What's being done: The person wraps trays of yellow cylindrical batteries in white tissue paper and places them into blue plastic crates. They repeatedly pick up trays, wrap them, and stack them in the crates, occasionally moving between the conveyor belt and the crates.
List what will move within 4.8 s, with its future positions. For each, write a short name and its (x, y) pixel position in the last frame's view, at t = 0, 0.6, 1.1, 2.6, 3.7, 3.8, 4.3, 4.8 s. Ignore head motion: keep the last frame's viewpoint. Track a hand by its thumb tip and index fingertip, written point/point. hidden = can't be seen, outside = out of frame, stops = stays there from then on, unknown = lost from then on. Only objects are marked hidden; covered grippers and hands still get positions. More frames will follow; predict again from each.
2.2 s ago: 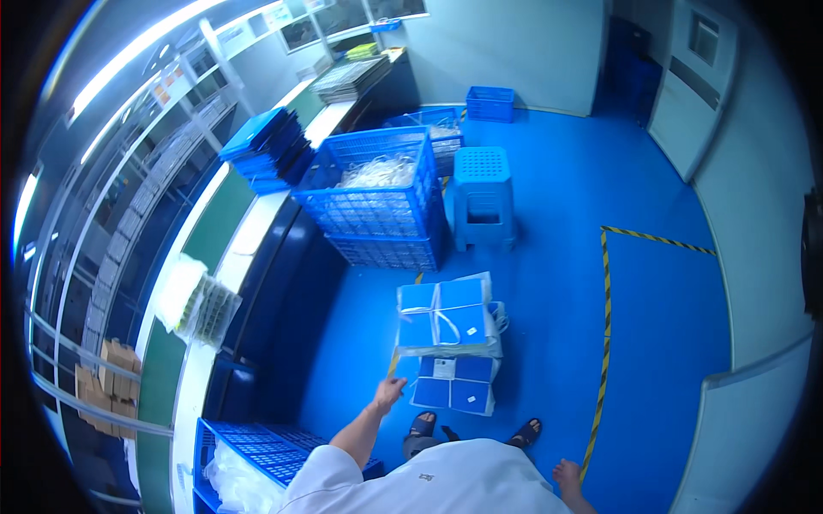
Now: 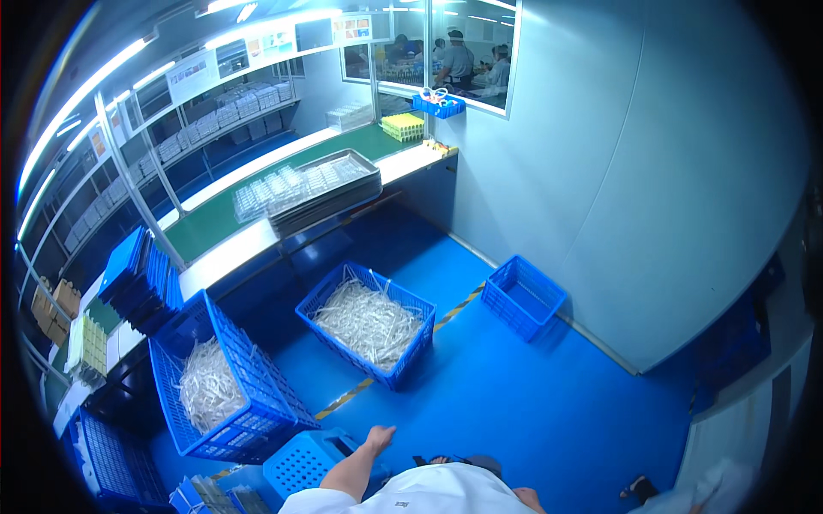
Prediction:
top tray of yellow batteries: (403, 121) (403, 121) (403, 121) (403, 121) (385, 129) (387, 127) (395, 121) (423, 123)
stack of yellow battery trays: (404, 130) (404, 130) (404, 130) (404, 130) (385, 131) (387, 129) (397, 123) (425, 126)
left hand: (395, 430)/(393, 436) (431, 381)/(428, 393) (435, 324)/(432, 332) (384, 157)/(382, 165) (367, 139)/(373, 149) (372, 136)/(380, 144) unknown
right hand: (507, 489)/(507, 490) (540, 369)/(541, 371) (520, 284)/(520, 288) (429, 185)/(430, 190) (405, 131)/(398, 136) (408, 128)/(401, 133) (418, 117)/(410, 126) (429, 123)/(422, 134)

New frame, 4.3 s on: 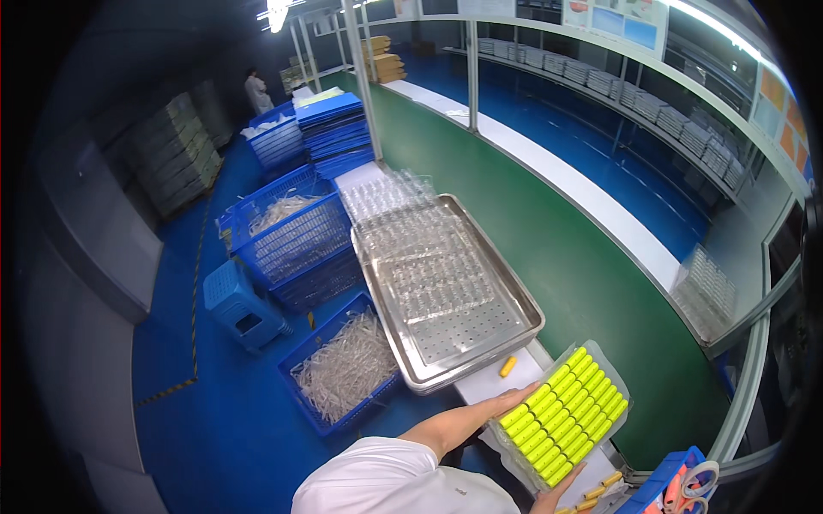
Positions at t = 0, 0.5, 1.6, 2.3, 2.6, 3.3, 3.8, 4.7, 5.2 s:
top tray of yellow batteries: (563, 415) (488, 478) (224, 392) (171, 337) (152, 310) (142, 250) (152, 207) (198, 149) (225, 128)
stack of yellow battery trays: (556, 420) (482, 482) (227, 394) (171, 338) (153, 312) (142, 250) (153, 208) (200, 151) (226, 131)
right hand: (582, 467)/(573, 447) (522, 492)/(509, 473) (273, 395)/(271, 399) (197, 332)/(201, 345) (176, 308)/(179, 319) (160, 250)/(163, 260) (168, 210)/(171, 220) (208, 158)/(209, 163) (227, 146)/(229, 148)

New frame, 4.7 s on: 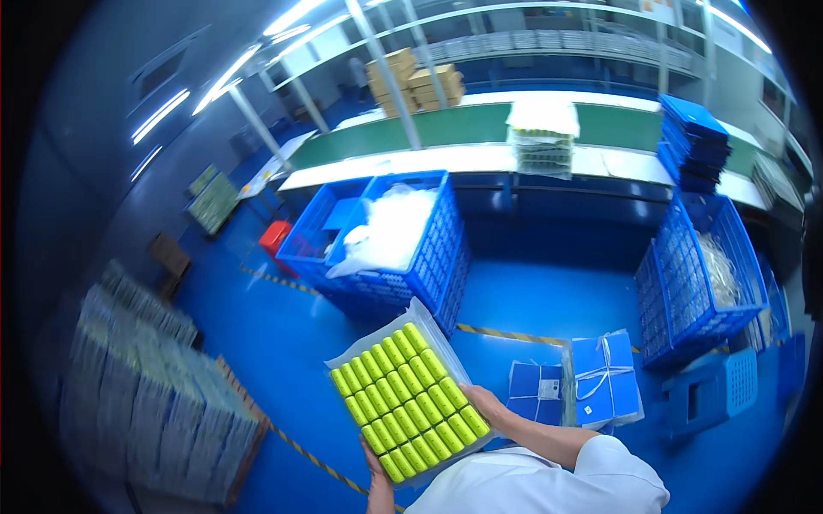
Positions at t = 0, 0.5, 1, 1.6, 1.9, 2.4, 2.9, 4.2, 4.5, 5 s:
top tray of yellow batteries: (409, 402) (472, 282) (552, 229) (605, 208) (618, 198) (619, 191) (629, 188) (630, 183) (630, 184) (626, 191)
stack of yellow battery trays: (410, 402) (471, 285) (551, 231) (604, 209) (617, 198) (618, 192) (628, 190) (630, 184) (630, 185) (631, 178)
left hand: (358, 434)/(379, 418) (409, 275)/(433, 282) (509, 206)/(524, 221) (575, 182)/(581, 199) (587, 176)/(595, 191) (592, 176)/(598, 187) (603, 174)/(600, 188) (609, 174)/(605, 178) (608, 175)/(605, 178) (553, 135)/(535, 130)
right hand: (462, 385)/(455, 395) (519, 301)/(502, 307) (585, 256)/(570, 259) (630, 232)/(619, 236) (643, 216)/(633, 221) (645, 203)/(636, 210) (653, 196)/(648, 203) (655, 194)/(655, 193) stops

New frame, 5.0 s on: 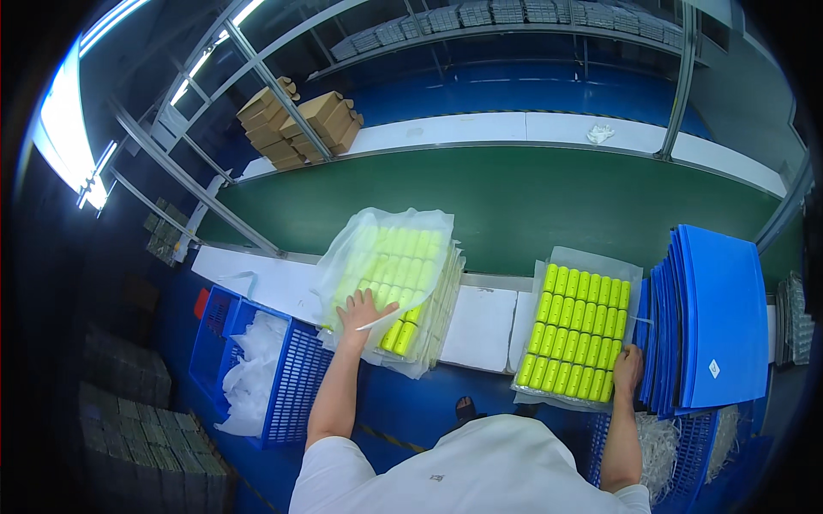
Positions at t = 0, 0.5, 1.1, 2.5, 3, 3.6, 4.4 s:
top tray of yellow batteries: (575, 333) (578, 332) (578, 335) (582, 330) (578, 324) (434, 261) (368, 293)
left hand: (392, 304)/(366, 290) (395, 305)/(367, 289) (521, 325)/(515, 320) (538, 319)/(528, 318) (541, 315)/(530, 310) (431, 340)/(428, 311) (417, 325)/(431, 312)
right hand: (626, 353)/(627, 347) (625, 353)/(625, 349) (618, 356)/(617, 349) (622, 352)/(622, 344) (626, 349)/(626, 341) (516, 188)/(509, 181) (342, 259)/(336, 263)

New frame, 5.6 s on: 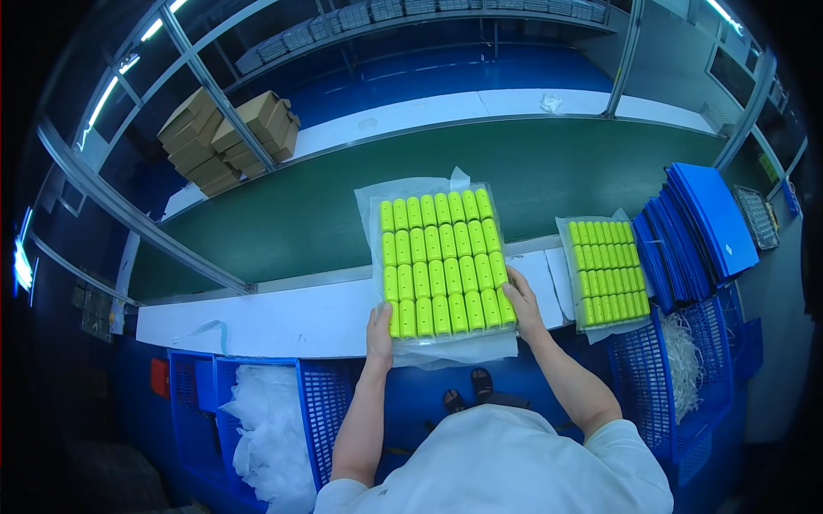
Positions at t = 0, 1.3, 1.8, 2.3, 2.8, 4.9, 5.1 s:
top tray of yellow batteries: (445, 262) (415, 275) stops
white tissue sheet: hidden hidden (280, 396) (286, 379) (248, 377) (417, 275) (409, 275)
left hand: (387, 305)/(394, 301) (389, 316)/(406, 315) (300, 391)/(292, 389) (275, 376)/(277, 377) (236, 380)/(240, 378) (396, 281)/(386, 241) (391, 278)/(382, 238)
right hand: (506, 286)/(505, 269) (507, 322)/(498, 318) (493, 368)/(499, 374) (389, 403)/(396, 399) (250, 373)/(256, 360) (687, 245)/(709, 235) (716, 269)/(741, 266)

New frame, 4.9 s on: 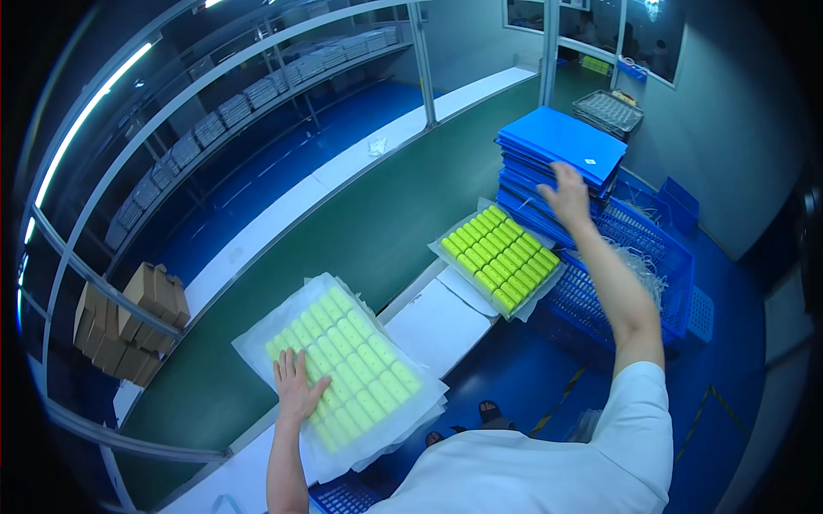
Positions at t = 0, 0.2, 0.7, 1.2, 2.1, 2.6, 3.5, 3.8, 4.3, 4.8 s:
white tissue sheet: (341, 366) (335, 369) (330, 370) (336, 370) (334, 369) (333, 370) (331, 371) (320, 384) stops
blue plastic sheet: (563, 141) (564, 146) (564, 151) (566, 150) (565, 150) (554, 145) (521, 34) (386, 167) (365, 226) (328, 312)
left hand: (328, 381)/(300, 354) (323, 381)/(296, 353) (319, 381)/(293, 355) (322, 378)/(296, 353) (323, 377)/(297, 353) (326, 376)/(298, 353) (328, 374)/(299, 350) (309, 330)/(267, 314) (315, 303)/(327, 291) (247, 377)/(250, 371)
right hand: (541, 188)/(554, 166) (584, 183)/(605, 162) (595, 199)/(593, 185) (592, 197)/(594, 192) (587, 195)/(595, 188) (596, 190)/(597, 185) (611, 100)/(599, 91) (518, 162)/(503, 149) (422, 313)/(419, 287) (406, 336)/(374, 329)

